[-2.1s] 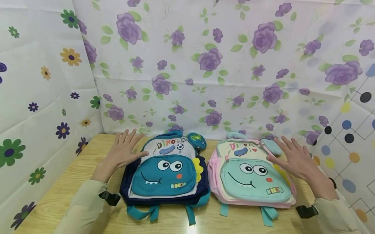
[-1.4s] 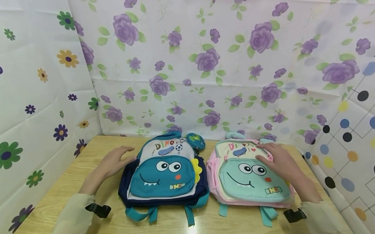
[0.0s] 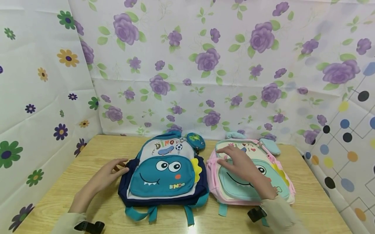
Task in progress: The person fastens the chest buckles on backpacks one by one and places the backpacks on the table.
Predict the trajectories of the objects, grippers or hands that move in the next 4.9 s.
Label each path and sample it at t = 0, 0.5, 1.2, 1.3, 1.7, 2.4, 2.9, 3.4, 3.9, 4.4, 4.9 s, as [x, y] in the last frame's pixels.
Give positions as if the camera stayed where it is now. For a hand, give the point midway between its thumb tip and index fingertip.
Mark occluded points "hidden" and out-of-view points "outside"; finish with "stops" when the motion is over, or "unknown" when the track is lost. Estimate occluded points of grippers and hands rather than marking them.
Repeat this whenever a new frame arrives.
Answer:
navy and teal dinosaur backpack: [165, 171] [165, 171] [165, 171] [165, 171] [164, 171] [162, 170] [159, 166] [155, 162] [152, 159] [149, 157] [152, 156]
left hand: [128, 162] [128, 163] [129, 164] [129, 164] [130, 163] [131, 159] [131, 148] [133, 138] [138, 128] [143, 121] [148, 116]
right hand: [214, 156] [204, 162] [195, 169] [194, 170] [191, 172] [186, 175] [183, 176] [179, 175] [174, 177] [169, 177] [162, 176]

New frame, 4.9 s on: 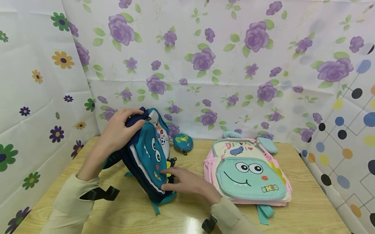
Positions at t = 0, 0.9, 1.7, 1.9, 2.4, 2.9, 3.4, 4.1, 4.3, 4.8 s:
navy and teal dinosaur backpack: [149, 156] [152, 156] [162, 157] [165, 157] [172, 158] [180, 159] [186, 161] [188, 160] [188, 161] [186, 163]
left hand: [143, 117] [153, 113] [168, 112] [172, 112] [184, 112] [198, 113] [208, 118] [191, 133] [173, 138] [147, 155]
right hand: [160, 177] [171, 169] [186, 151] [191, 146] [200, 141] [205, 140] [209, 136] [217, 136] [219, 138] [221, 146]

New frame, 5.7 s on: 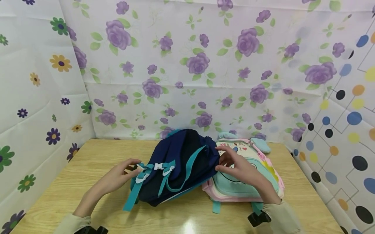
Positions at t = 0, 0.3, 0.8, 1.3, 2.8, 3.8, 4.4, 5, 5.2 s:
navy and teal dinosaur backpack: [179, 166] [174, 168] [167, 169] [163, 169] stops
left hand: [141, 164] [140, 164] [138, 162] [134, 161] [129, 157] [138, 158] stops
right hand: [212, 156] [206, 164] [199, 176] [196, 183] [172, 165] [158, 167] [152, 172] stops

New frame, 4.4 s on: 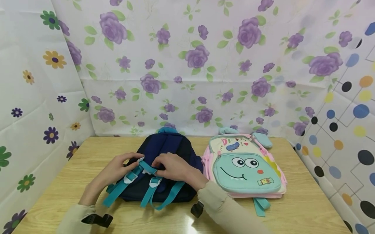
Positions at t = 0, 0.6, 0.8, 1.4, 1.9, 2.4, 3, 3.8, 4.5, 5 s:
left hand: [141, 158] [140, 158] [140, 158] [136, 157] [135, 157] [137, 157] [145, 159] [151, 165] [152, 167] [153, 168]
right hand: [153, 169] [151, 172] [151, 171] [158, 170] [163, 165] [165, 162] [163, 165] [161, 169] stops

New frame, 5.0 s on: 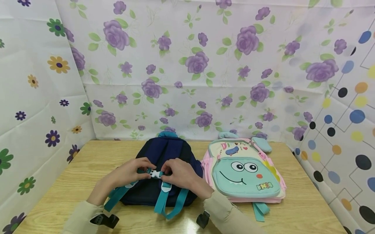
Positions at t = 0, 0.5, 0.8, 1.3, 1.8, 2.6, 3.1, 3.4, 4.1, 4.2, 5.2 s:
left hand: [153, 171] [152, 167] [153, 166] [153, 168] [156, 170] [175, 173] [187, 176] [194, 176] [209, 175] [210, 175] [211, 167]
right hand: [160, 173] [160, 170] [159, 169] [166, 168] [177, 166] [195, 164] [210, 166] [217, 165] [229, 162] [231, 161] [258, 157]

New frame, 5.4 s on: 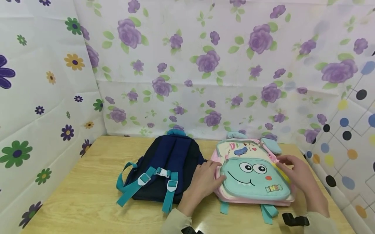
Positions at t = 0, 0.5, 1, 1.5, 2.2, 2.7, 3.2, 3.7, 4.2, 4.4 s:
pink and mint dinosaur backpack: [251, 171] [251, 171] [251, 172] [255, 171] [262, 167] [269, 165] [281, 164] [285, 162] [288, 159] [290, 158]
left hand: [220, 168] [222, 172] [224, 173] [230, 179] [236, 179] [241, 179] [251, 181] [256, 180] [264, 180] [267, 180]
right hand: [272, 159] [272, 163] [273, 163] [274, 162] [282, 154] [288, 150] [297, 146] [298, 141] [298, 134] [296, 132]

